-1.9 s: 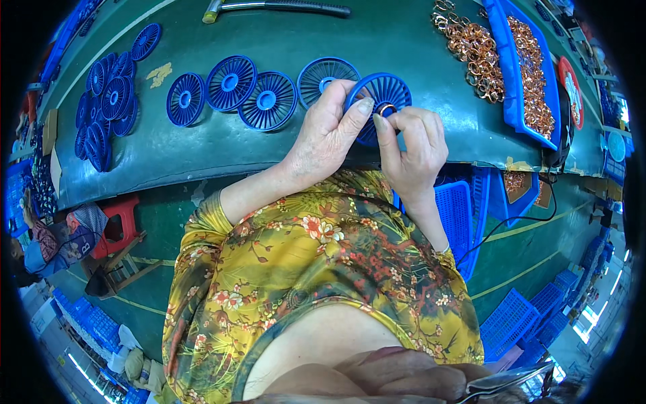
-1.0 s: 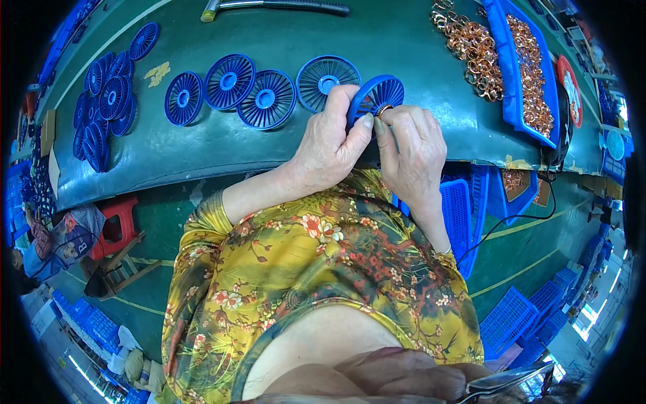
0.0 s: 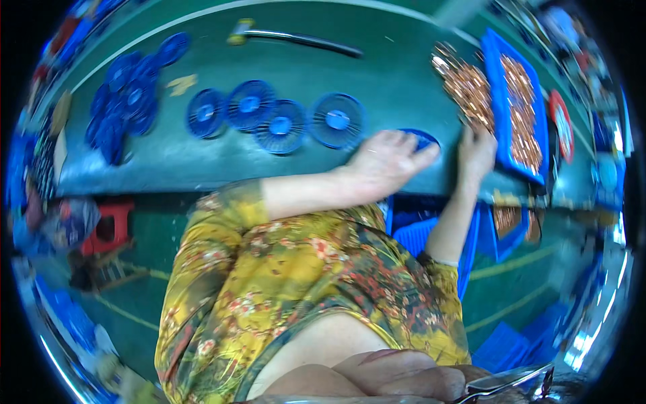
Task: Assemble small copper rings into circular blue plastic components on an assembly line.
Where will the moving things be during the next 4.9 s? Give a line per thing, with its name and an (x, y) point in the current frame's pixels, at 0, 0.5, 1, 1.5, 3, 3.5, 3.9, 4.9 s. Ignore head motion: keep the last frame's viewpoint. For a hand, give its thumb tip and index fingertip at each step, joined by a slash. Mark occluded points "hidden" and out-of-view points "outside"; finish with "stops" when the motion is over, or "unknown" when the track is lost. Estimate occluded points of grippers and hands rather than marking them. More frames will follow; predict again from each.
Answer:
yellow-headed mallet: (295, 39) (295, 39) (295, 39) (295, 39) (295, 39) (295, 39) (288, 38) (458, 188)
blue spoked plastic disc: (135, 97) (135, 97) (140, 97) (130, 79) (350, 150) (258, 105) (172, 118) (170, 119)
copper ring: hidden hidden (458, 138) (460, 132) (359, 156) (276, 106) hidden hidden
left hand: (407, 160)/(428, 148) (243, 67)/(232, 48) (159, 85)/(140, 81) (139, 79)/(129, 76) (357, 156)/(353, 122) (278, 116)/(258, 90) (190, 117)/(182, 107) (406, 163)/(418, 103)
right hand: (467, 126)/(474, 127) (471, 125)/(468, 126) (463, 131)/(460, 133) (457, 139)/(461, 138) (367, 149)/(360, 127) (322, 93)/(323, 58) (325, 48)/(330, 37) (453, 227)/(458, 205)

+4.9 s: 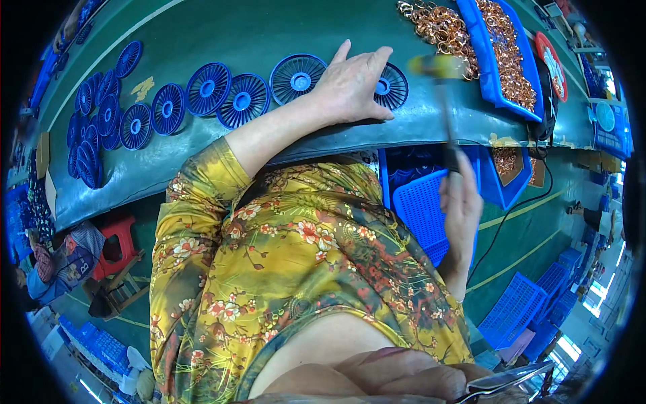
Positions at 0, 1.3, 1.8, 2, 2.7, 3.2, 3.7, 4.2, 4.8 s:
yellow-headed mallet: (449, 131) (356, 112) (366, 105) (351, 121) (320, 130) (347, 102) (339, 107) (337, 78) (288, 102)
blue spoked plastic disc: (300, 82) (308, 88) (326, 50) stops
blue spoked plastic disc: (242, 101) hidden (245, 104) (249, 102) (254, 105) (266, 104) (279, 45) stops
blue spoked plastic disc: (208, 89) (208, 89) (208, 89) (208, 89) (205, 64) (199, 67) (200, 65) (249, 94) (250, 89)
left hand: (388, 114)/(388, 49) (308, 119)/(299, 36) (262, 133)/(248, 51) (260, 130)/(245, 53) (232, 77)/(217, 54) (288, 127)/(247, 60) (241, 88)/(190, 51) (269, 116)/(229, 54) (268, 118)/(219, 56)
right hand: (452, 175)/(453, 150) (393, 156)/(389, 132) (401, 147)/(397, 125) (390, 153)/(385, 133) (367, 156)/(360, 137) (394, 149)/(382, 122) (379, 149)/(371, 128) (379, 131)/(369, 104) (345, 128)/(337, 104)

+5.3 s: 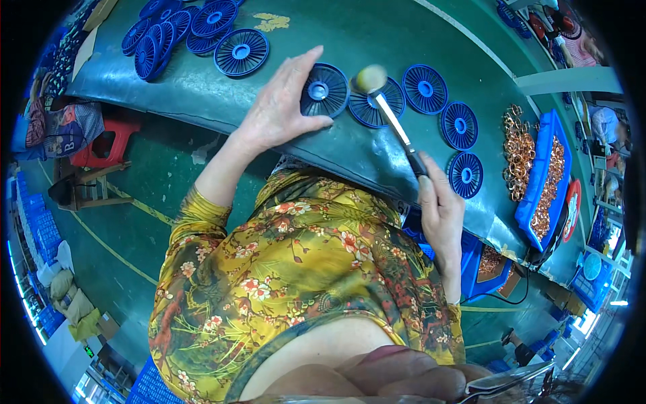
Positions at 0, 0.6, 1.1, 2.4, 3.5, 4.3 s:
yellow-headed mallet: (398, 129) (366, 121) (384, 117) (346, 131) (452, 5) (449, 84)
blue spoked plastic disc: (241, 53) (241, 53) (247, 49) (297, 85) outside outside
blue spoked plastic disc: outside outside outside outside outside (327, 43)
left hand: (324, 114)/(320, 44) (334, 121)/(320, 46) (270, 60)/(239, 22) (311, 115)/(281, 51) outside (337, 63)/(320, 15)
right hand: (419, 183)/(422, 160) (400, 162)/(398, 142) (407, 164)/(405, 142) (379, 166)/(386, 149) (463, 31)/(475, 34) (505, 120)/(505, 121)

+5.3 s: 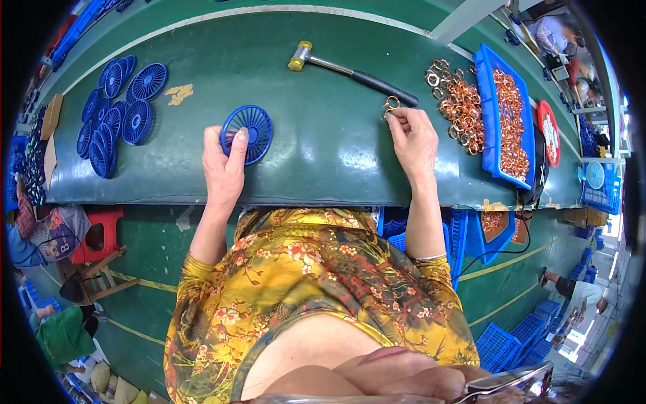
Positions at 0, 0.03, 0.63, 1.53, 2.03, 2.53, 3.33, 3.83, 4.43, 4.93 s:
blue spoked plastic disc: (247, 134) (249, 134) (311, 134) (318, 180) (319, 132) stops
blue spoked plastic disc: (149, 81) (149, 81) (149, 81) (149, 81) (149, 81) (153, 75) (190, 99) (195, 101) (291, 139) (301, 133)
copper ring: (388, 114) (388, 113) (357, 134) (322, 178) hidden hidden hidden hidden hidden hidden
copper ring: (393, 103) (393, 102) (385, 104) (385, 104) (394, 111) (388, 120) (365, 127) (338, 141) (291, 144) (304, 136)
left hand: (240, 131)/(229, 138) (243, 131)/(232, 138) (295, 125)/(300, 117) (321, 175)/(328, 148) (328, 162)/(336, 129) (175, 75)/(149, 64) (222, 131)/(208, 102) (210, 108)/(177, 85) (270, 129)/(275, 125) (295, 149)/(284, 132)
right hand: (391, 117)/(396, 117) (391, 117)/(395, 117) (352, 147)/(362, 142) (328, 193)/(319, 168) (389, 112)/(396, 109) (379, 125)/(385, 128) (362, 140)/(364, 134) (342, 153)/(346, 146) (302, 156)/(304, 149) (306, 148)/(313, 138)

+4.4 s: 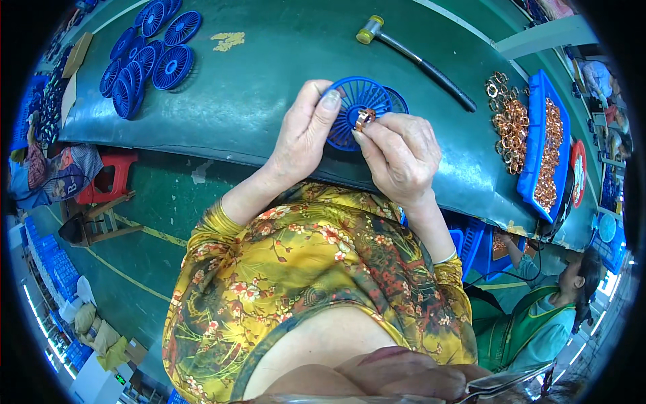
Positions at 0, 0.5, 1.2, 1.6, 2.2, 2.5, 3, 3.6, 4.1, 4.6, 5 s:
blue spoked plastic disc: (356, 113) (366, 109) (379, 129) (377, 131) (334, 80) stops
blue spoked plastic disc: (172, 67) (172, 67) (172, 67) (172, 67) (172, 67) (172, 63) (172, 56) (281, 76) (397, 131) (388, 149) (370, 133)
copper ring: (363, 119) (373, 113) (384, 140) (384, 138) hidden hidden hidden hidden hidden hidden hidden
copper ring: hidden hidden hidden hidden hidden hidden (477, 133) (456, 142) (403, 135) (386, 139) (372, 143)
left hand: (334, 97)/(337, 94) (352, 124)/(343, 104) (376, 145)/(373, 107) (371, 139)/(368, 108) (336, 102)/(329, 67) (217, 60)/(183, 45) (184, 59)/(171, 48) (263, 83)/(265, 66) (379, 115)/(389, 107) (378, 133)/(386, 124) (365, 147)/(362, 106)
right hand: (360, 133)/(368, 128) (364, 126)/(375, 117) (390, 130)/(401, 87) (377, 129)/(383, 103) (499, 118)/(502, 120) (486, 129)/(491, 124) (477, 135)/(476, 131) (450, 152)/(455, 150) (394, 148)/(405, 147) (381, 164)/(390, 142) (443, 141)/(451, 123)

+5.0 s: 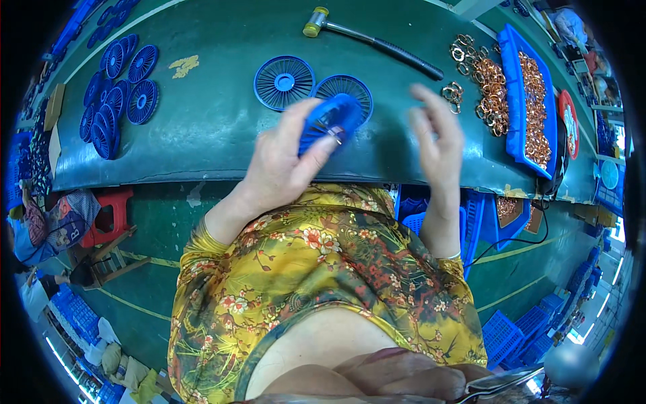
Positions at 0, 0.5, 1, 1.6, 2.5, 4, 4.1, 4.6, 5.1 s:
blue spoked plastic disc: (329, 126) (240, 94) stops
blue spoked plastic disc: (142, 102) (142, 102) (140, 100) (281, 92) (346, 114) (211, 92) (199, 98) (184, 101) (184, 101)
copper ring: hidden hidden (435, 110) (417, 108) (382, 121) hidden hidden hidden hidden
left hand: (329, 140)/(317, 101) (222, 92)/(193, 72) (142, 100)/(138, 104) (267, 101)/(267, 93) (324, 106)/(336, 100) (218, 105)/(210, 79) (219, 106)/(212, 84) (240, 65)/(222, 50) outside
right hand: (414, 118)/(419, 98) (468, 101)/(473, 107) (454, 116)/(456, 114) (419, 110)/(423, 112) (376, 134)/(385, 128) (427, 96)/(434, 101) (426, 99)/(434, 105) (430, 105)/(435, 111) (422, 109)/(429, 114)

